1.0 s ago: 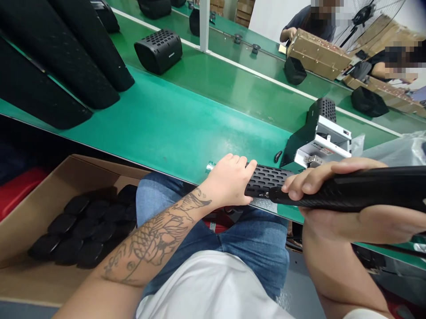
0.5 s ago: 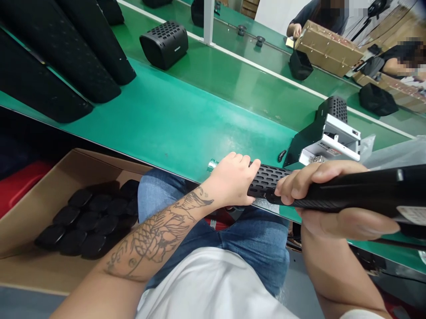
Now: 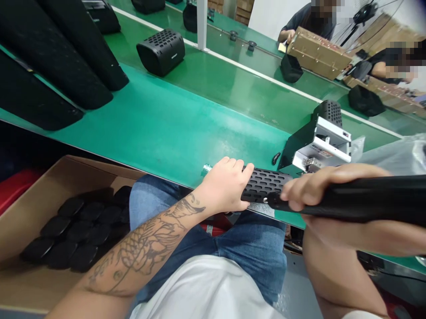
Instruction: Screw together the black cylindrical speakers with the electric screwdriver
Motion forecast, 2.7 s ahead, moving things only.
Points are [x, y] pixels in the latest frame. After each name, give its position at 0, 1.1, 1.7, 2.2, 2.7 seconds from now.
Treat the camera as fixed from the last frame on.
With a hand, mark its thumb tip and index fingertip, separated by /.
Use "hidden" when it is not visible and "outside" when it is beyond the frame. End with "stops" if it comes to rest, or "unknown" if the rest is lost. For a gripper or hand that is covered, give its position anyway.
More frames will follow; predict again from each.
black electric screwdriver: hidden [319, 204] [277, 192] [273, 190] hidden
black perforated cylindrical speaker: [262, 185] [243, 185] [241, 185] [242, 185] [253, 187]
left hand: [246, 200]/[249, 167] [231, 205]/[231, 164] [233, 207]/[233, 168] [233, 206]/[234, 168] [222, 208]/[235, 166]

